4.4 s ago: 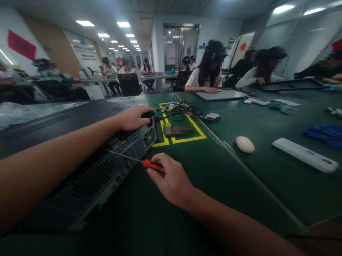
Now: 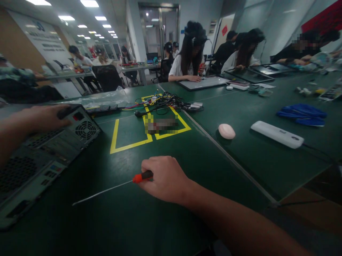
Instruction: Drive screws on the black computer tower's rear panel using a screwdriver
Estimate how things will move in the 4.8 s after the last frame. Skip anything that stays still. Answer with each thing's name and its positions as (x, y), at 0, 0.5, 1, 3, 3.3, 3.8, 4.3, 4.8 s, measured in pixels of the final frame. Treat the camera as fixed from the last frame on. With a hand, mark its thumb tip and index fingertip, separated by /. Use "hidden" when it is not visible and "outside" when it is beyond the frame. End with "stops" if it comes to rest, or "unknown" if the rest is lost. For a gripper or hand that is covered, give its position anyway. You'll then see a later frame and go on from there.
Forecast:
orange and black screwdriver: (136, 179) (129, 191) (126, 193) (123, 198) (126, 194) (132, 188) (136, 180) (135, 164)
black computer tower: hidden hidden hidden (18, 182) (19, 183) (31, 176) (29, 178) (18, 181)
right hand: (137, 182)/(147, 179) (131, 194)/(142, 191) (129, 196)/(140, 193) (129, 200)/(139, 196) (132, 197)/(140, 194) (135, 191)/(144, 188) (138, 184)/(146, 183) (136, 171)/(139, 171)

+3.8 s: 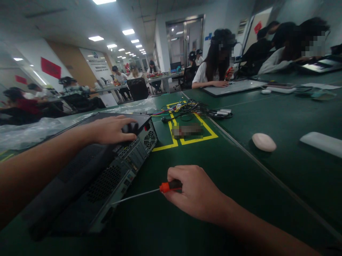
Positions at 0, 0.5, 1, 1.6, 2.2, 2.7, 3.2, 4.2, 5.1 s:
orange and black screwdriver: (164, 188) (166, 181) (165, 167) (158, 163) (153, 166) (148, 170) (150, 166) stops
black computer tower: (96, 165) (95, 166) (91, 167) (90, 164) (89, 166) (85, 168) (84, 171) (93, 172) (92, 171)
left hand: (136, 136)/(135, 121) (135, 142)/(138, 121) (148, 129)/(148, 114) (148, 127)/(152, 115) (147, 127)/(153, 115) (146, 125)/(152, 115) stops
right hand: (166, 191)/(174, 190) (168, 186)/(175, 186) (166, 173)/(168, 173) (162, 166)/(159, 167) (158, 169)/(154, 167) (155, 176)/(153, 174) (156, 173)/(153, 168) stops

